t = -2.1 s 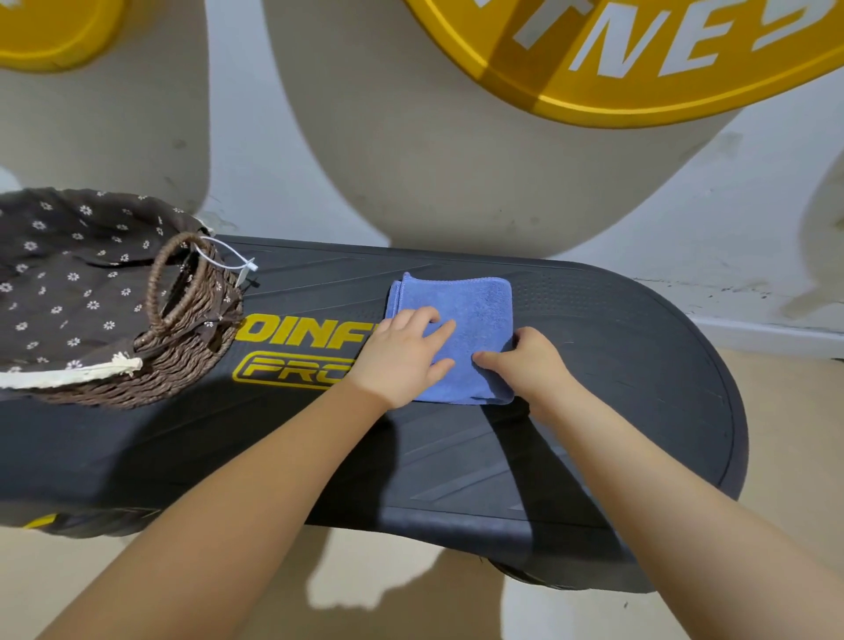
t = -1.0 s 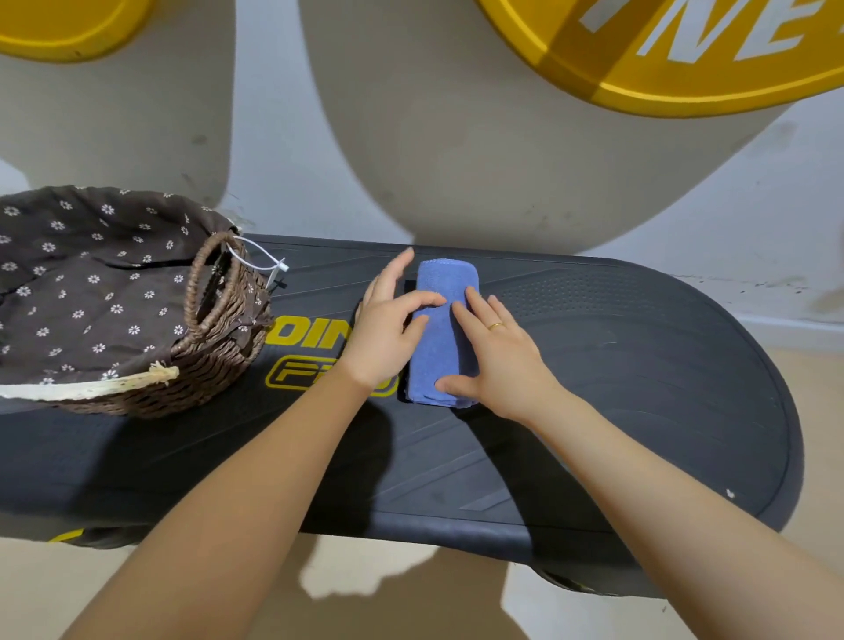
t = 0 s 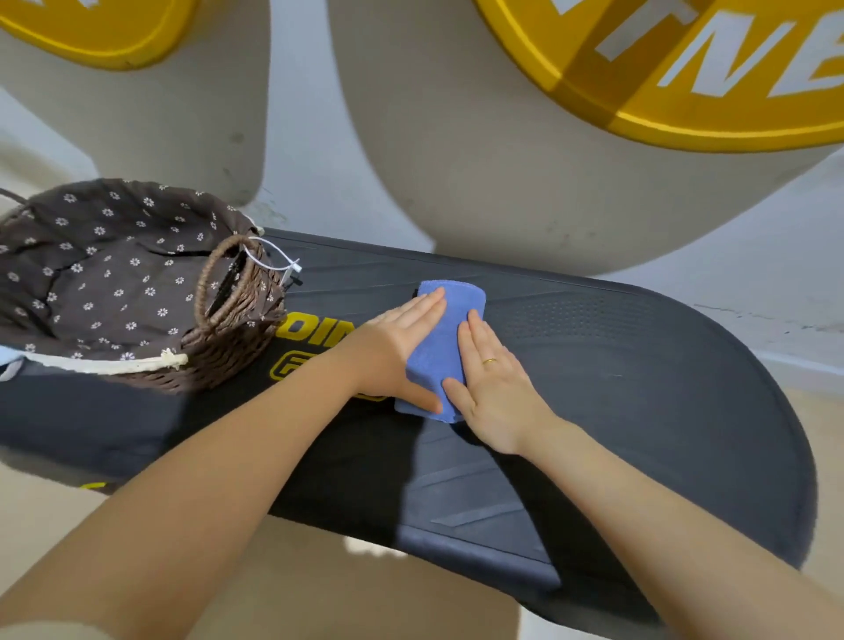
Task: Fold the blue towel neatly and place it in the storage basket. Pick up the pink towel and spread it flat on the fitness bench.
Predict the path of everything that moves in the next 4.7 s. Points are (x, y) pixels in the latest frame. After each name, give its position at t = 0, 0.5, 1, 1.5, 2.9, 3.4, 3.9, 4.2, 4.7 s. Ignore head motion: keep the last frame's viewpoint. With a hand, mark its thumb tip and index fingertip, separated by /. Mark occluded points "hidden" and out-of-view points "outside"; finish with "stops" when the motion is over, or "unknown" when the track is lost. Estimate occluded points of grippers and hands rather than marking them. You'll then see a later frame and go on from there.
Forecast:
small blue towel: (442, 350) (455, 353) (437, 308) (148, 206) (63, 254) (56, 270) stops
left hand: (443, 404)/(444, 293) (459, 415)/(446, 298) (427, 345)/(445, 226) (164, 260)/(156, 210) (81, 331)/(59, 294) (223, 229)/(235, 216) (343, 139)/(365, 146) unknown
right hand: (446, 375)/(465, 320) (466, 377)/(469, 377) (447, 348)/(447, 318) (163, 188)/(139, 131) (140, 237)/(135, 205) (295, 207)/(287, 222) (554, 72)/(546, 88) unknown

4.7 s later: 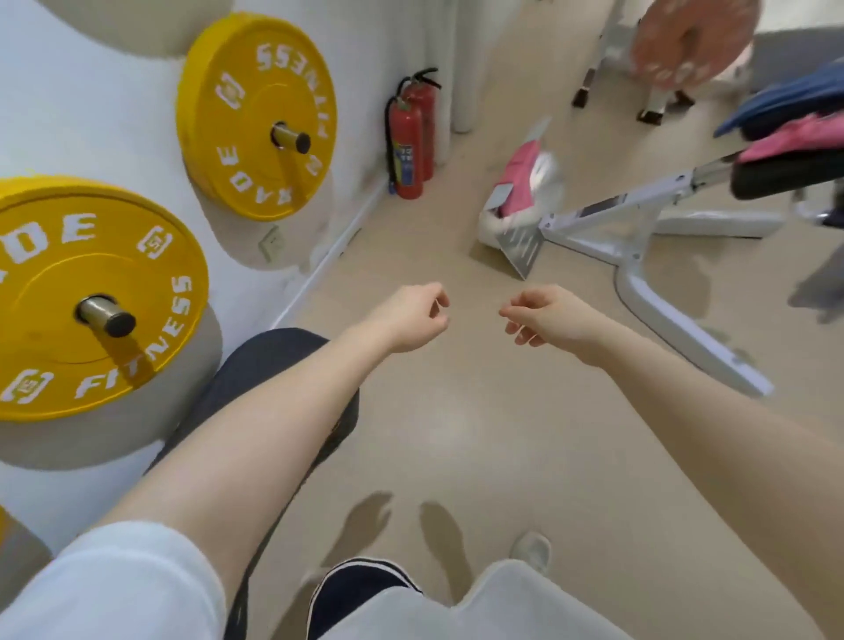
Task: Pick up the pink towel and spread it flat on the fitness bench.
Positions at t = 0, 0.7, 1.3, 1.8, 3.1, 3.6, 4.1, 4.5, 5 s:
bright pink towel: (800, 135) (800, 135) (800, 135) (833, 147) (554, 301) (366, 338) (220, 390) (268, 419) (284, 433)
left hand: (448, 310)/(447, 302) outside/(843, 200) outside/(840, 87) (807, 81)/(800, 88) (579, 280)/(584, 282) (324, 350)/(317, 364) (181, 429)/(167, 440) (189, 458)/(162, 470) (213, 449)/(205, 453)
right hand: (503, 309)/(500, 317) outside outside outside/(824, 132) (577, 249)/(573, 247) (338, 281)/(346, 277) (233, 319)/(230, 320) (251, 360)/(253, 357) (251, 372)/(252, 372)

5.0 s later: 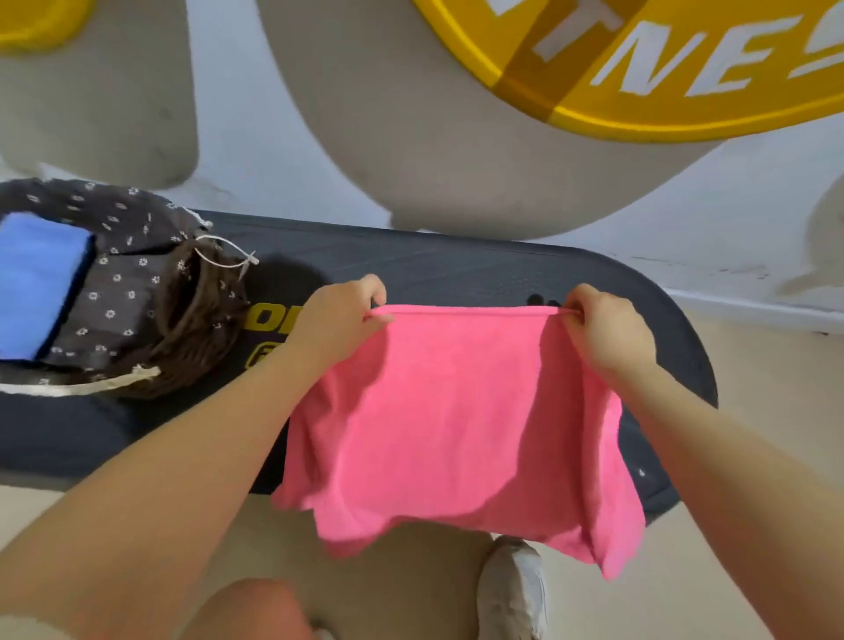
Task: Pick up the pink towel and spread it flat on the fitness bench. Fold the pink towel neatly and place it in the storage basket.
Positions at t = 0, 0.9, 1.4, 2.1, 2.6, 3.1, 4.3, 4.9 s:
bright pink towel: (462, 416) (430, 423) (405, 433) (376, 419) (379, 417) (390, 402) (465, 399) (495, 401)
left hand: (391, 312)/(377, 303) (295, 346)/(283, 345) (271, 298)/(269, 295) (239, 396)/(215, 358) (327, 423)/(325, 415) (528, 404)/(538, 378) (674, 362)/(675, 328) (655, 440)/(646, 373)
right hand: (576, 305)/(571, 304) (346, 306)/(344, 300) (274, 314)/(285, 303) (289, 275)/(291, 272) (433, 337)/(427, 325) (619, 365)/(613, 377) (697, 281)/(703, 275) (711, 406)/(704, 394)

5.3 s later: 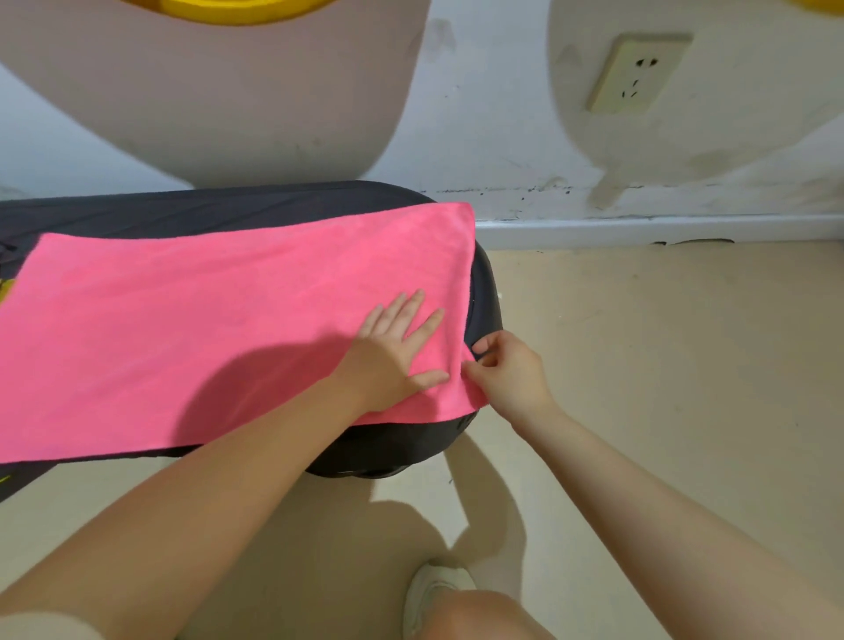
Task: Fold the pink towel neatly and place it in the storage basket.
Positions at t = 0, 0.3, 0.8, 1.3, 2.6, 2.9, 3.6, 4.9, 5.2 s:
bright pink towel: (237, 330) (243, 333) (250, 339) (168, 334) (136, 357) (140, 358) (149, 355) (270, 316) (313, 315)
left hand: (447, 374)/(442, 308) (450, 404)/(456, 316) (133, 362)/(122, 320) (32, 399)/outside outside outside outside (256, 325)/(242, 328) (392, 330)/(374, 339)
right hand: (465, 359)/(474, 352) (499, 390)/(507, 374) (205, 331)/(199, 327) outside outside (21, 213)/(37, 211) (39, 264)/(46, 251) (318, 187)/(308, 184) (428, 207)/(403, 181)

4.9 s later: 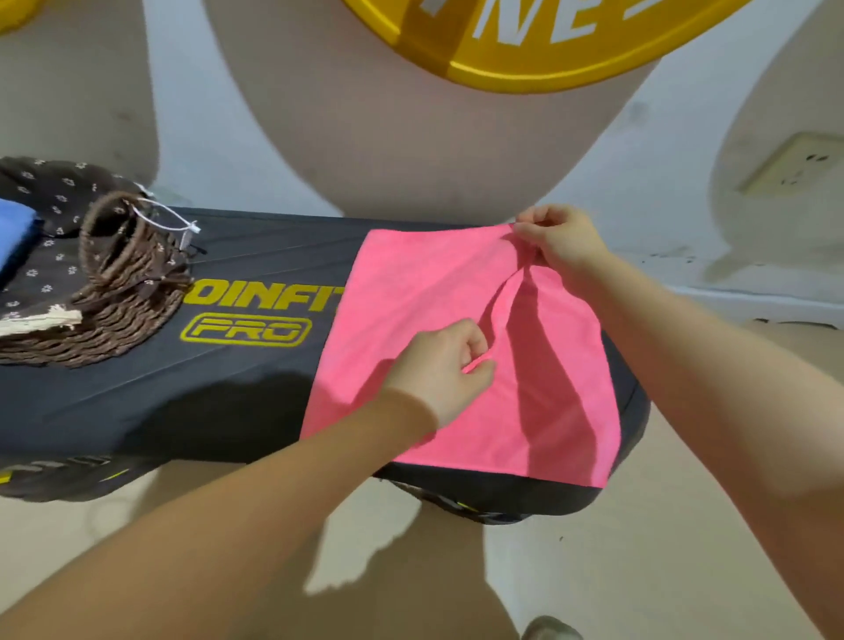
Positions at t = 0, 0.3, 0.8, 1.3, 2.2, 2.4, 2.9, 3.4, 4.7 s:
bright pink towel: (462, 346) (495, 349) (489, 369) (483, 371) (484, 361) (483, 332) stops
left hand: (490, 354)/(481, 356) (614, 377)/(612, 384) (505, 281)/(509, 272) (444, 245)/(436, 239) (390, 234)/(393, 237) (374, 207)/(379, 213) (447, 332)/(423, 280) (405, 415)/(394, 403) (409, 409)/(403, 383)
right hand: (517, 233)/(518, 230) (606, 263)/(582, 236) (597, 272)/(588, 274) (593, 264)/(581, 265) (575, 252)/(577, 246) (578, 222)/(565, 217) (517, 323)/(523, 283) (603, 387)/(605, 397) (556, 414)/(546, 380)

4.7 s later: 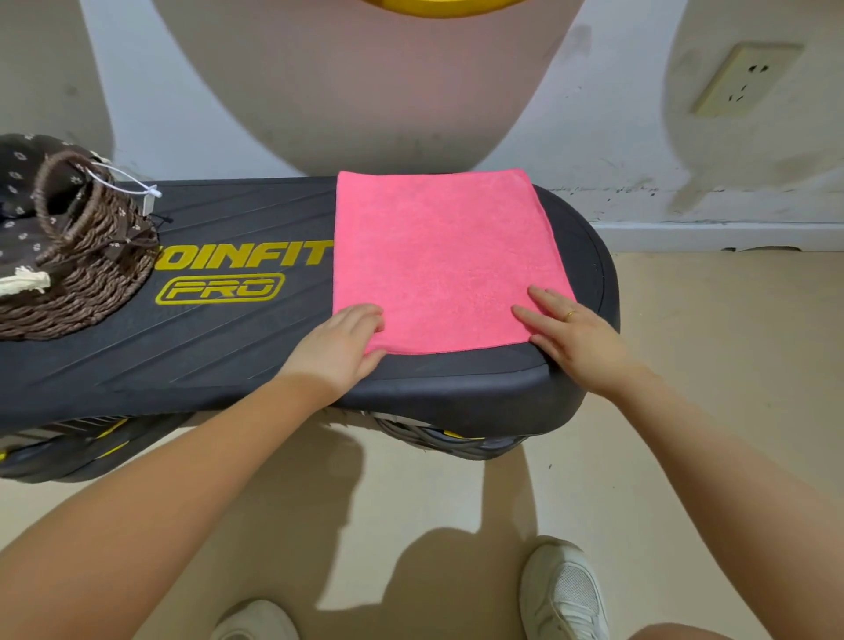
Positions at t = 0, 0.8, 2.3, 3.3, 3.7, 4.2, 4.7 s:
bright pink towel: (444, 260) (444, 249) (442, 287) (444, 280) (440, 285) stops
left hand: (383, 346)/(376, 324) (379, 333)/(359, 320) (336, 225)/(339, 241) (398, 270)/(399, 228) (418, 291)/(374, 230) (448, 288)/(397, 228) (505, 302)/(484, 239)
right hand: (523, 335)/(514, 308) (564, 279)/(567, 283) (547, 228)/(543, 247) (399, 264)/(399, 238) (483, 261)/(496, 226) (551, 269)/(557, 265) (518, 266)/(535, 276)

